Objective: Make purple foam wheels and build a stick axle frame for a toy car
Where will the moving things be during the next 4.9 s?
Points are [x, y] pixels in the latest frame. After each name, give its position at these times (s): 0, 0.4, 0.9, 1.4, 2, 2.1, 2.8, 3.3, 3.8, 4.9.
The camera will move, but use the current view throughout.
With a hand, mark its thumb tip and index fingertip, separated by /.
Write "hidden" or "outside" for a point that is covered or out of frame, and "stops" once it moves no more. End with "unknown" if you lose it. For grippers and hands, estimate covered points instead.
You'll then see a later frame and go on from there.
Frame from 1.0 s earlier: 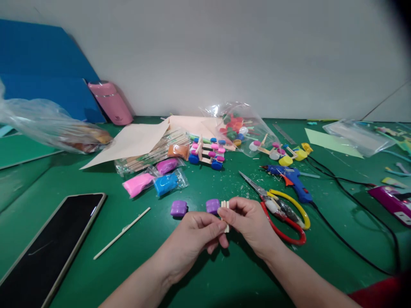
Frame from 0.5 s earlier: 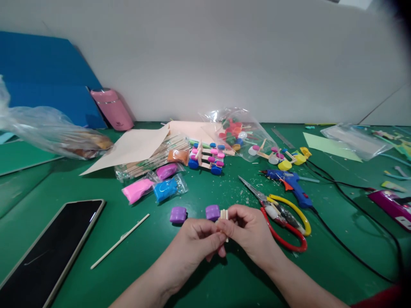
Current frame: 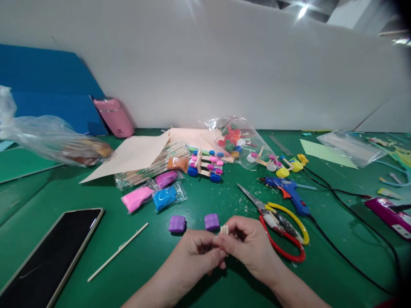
scissors with red and yellow handles: [272, 221] [272, 221] [272, 221] [272, 221] [272, 221] [272, 221] [272, 221] [272, 221] [273, 221] [250, 270]
short wooden stick: [224, 236] [221, 238] [224, 246] [225, 240] [225, 246] [225, 245] [204, 249] [209, 245] [214, 240] [201, 235]
short wooden stick: [227, 236] [224, 238] [227, 246] [228, 240] [228, 246] [228, 245] [228, 260] stops
short wooden stick: [222, 236] [218, 238] [221, 246] [222, 240] [222, 246] [223, 245] [222, 263] hidden hidden hidden
left hand: [230, 249]/[231, 262] [232, 254]/[231, 266] [234, 258]/[229, 276] [226, 241]/[235, 257] [233, 247]/[232, 260] [233, 247]/[232, 261] [201, 251]/[199, 265] [225, 246]/[233, 247] [220, 234]/[223, 242] [205, 237]/[212, 238]
right hand: [214, 243]/[222, 244] [214, 248]/[220, 248] [218, 237]/[223, 245] [217, 228]/[226, 237] [220, 237]/[226, 245] [221, 240]/[228, 246] [221, 251]/[222, 257] [221, 240]/[218, 241] [288, 239]/[281, 216] outside/[245, 249]

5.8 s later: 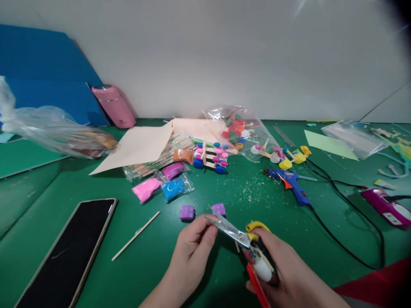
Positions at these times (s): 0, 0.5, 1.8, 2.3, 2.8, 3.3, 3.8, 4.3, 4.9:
scissors with red and yellow handles: [254, 253] [252, 255] [254, 263] [256, 262] [269, 242] [258, 253] [277, 215] [286, 232] [286, 232]
short wooden stick: [212, 222] [212, 222] [214, 225] [215, 225] [221, 227] [213, 221] [196, 209] [231, 231] [225, 241]
left hand: [218, 226]/[226, 227] [219, 228]/[227, 231] [218, 234]/[224, 242] [218, 235]/[224, 243] [219, 225]/[225, 232] [218, 225]/[222, 231] [199, 206]/[204, 208] [237, 230]/[239, 246] [229, 231]/[225, 240]
right hand: [253, 276]/[249, 246] [255, 272]/[250, 254] [255, 281]/[246, 254] [260, 283]/[252, 259] [260, 259]/[264, 250] [255, 276]/[257, 258] [280, 226]/[284, 209] [236, 225]/[230, 227] [224, 220]/[227, 232]

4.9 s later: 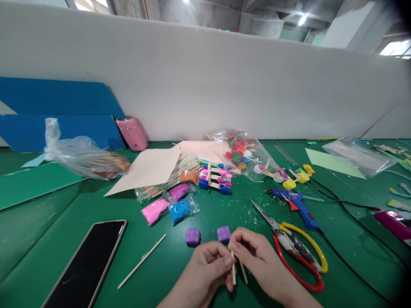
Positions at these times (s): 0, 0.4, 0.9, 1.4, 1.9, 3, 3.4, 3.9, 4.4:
blue hot glue gun: [295, 200] [295, 200] [295, 200] [296, 200] [306, 206] [272, 229] [270, 217] [243, 220] [243, 219]
short wooden stick: [233, 267] [216, 244] [214, 242] [222, 250] [223, 248] [215, 238] [222, 247] [236, 272] [236, 267]
left hand: [236, 256]/[233, 266] [219, 240]/[216, 246] [216, 236]/[214, 243] [224, 244]/[222, 253] [226, 241]/[223, 250] [215, 232]/[213, 241] [223, 241]/[221, 249] [239, 262]/[235, 268] [238, 258]/[235, 268]
right hand: [231, 244]/[234, 257] [256, 210]/[253, 210] [267, 205]/[264, 202] [305, 217]/[310, 212] [311, 228]/[305, 222] [273, 252]/[270, 256] [261, 243]/[262, 243] [234, 251]/[236, 243] [233, 248]/[237, 240]

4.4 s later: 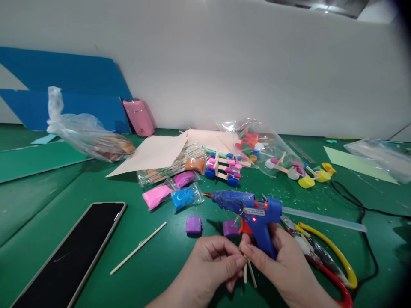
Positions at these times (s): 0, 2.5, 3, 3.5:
blue hot glue gun: [254, 211] hidden hidden [299, 240]
short wooden stick: [245, 266] [225, 237] stops
left hand: [249, 256]/[243, 267] [226, 229]/[225, 237] stops

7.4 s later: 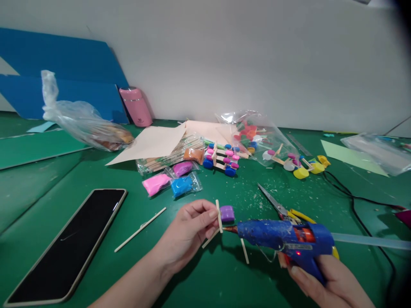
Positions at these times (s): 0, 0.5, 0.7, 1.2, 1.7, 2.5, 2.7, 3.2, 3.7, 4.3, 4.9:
blue hot glue gun: hidden hidden hidden [314, 193] [301, 195] stops
short wooden stick: [219, 216] [219, 217] [219, 217] [220, 218] [222, 217] [218, 217] [219, 218] [220, 219] [223, 223] stops
short wooden stick: [245, 250] [245, 250] [245, 250] [245, 250] [245, 250] [241, 239] [236, 222] [229, 219] [229, 221] [227, 223] [227, 224]
left hand: [220, 211]/[218, 218] [219, 211]/[217, 219] [219, 211]/[218, 219] [221, 211]/[218, 219] [222, 212]/[219, 221] [220, 211]/[217, 221] [223, 212]/[220, 223] [226, 213]/[221, 226] [227, 215]/[222, 228] [228, 217]/[222, 229] [228, 219]/[222, 229]

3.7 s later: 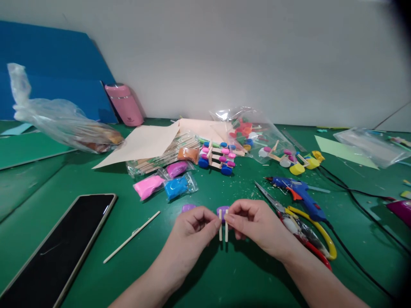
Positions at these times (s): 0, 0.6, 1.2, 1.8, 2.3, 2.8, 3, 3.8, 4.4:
short wooden stick: [227, 226] [224, 228] [224, 229] [223, 230] [223, 230] [223, 234] [224, 233] [221, 226] [224, 225]
right hand: [223, 218]/[227, 223] [221, 223]/[225, 225] [223, 219]/[227, 225] [223, 220]/[227, 227] [224, 221]/[227, 228] [224, 224]/[228, 230] [224, 223]/[228, 230] [220, 228]/[225, 237] [223, 229]/[226, 237]

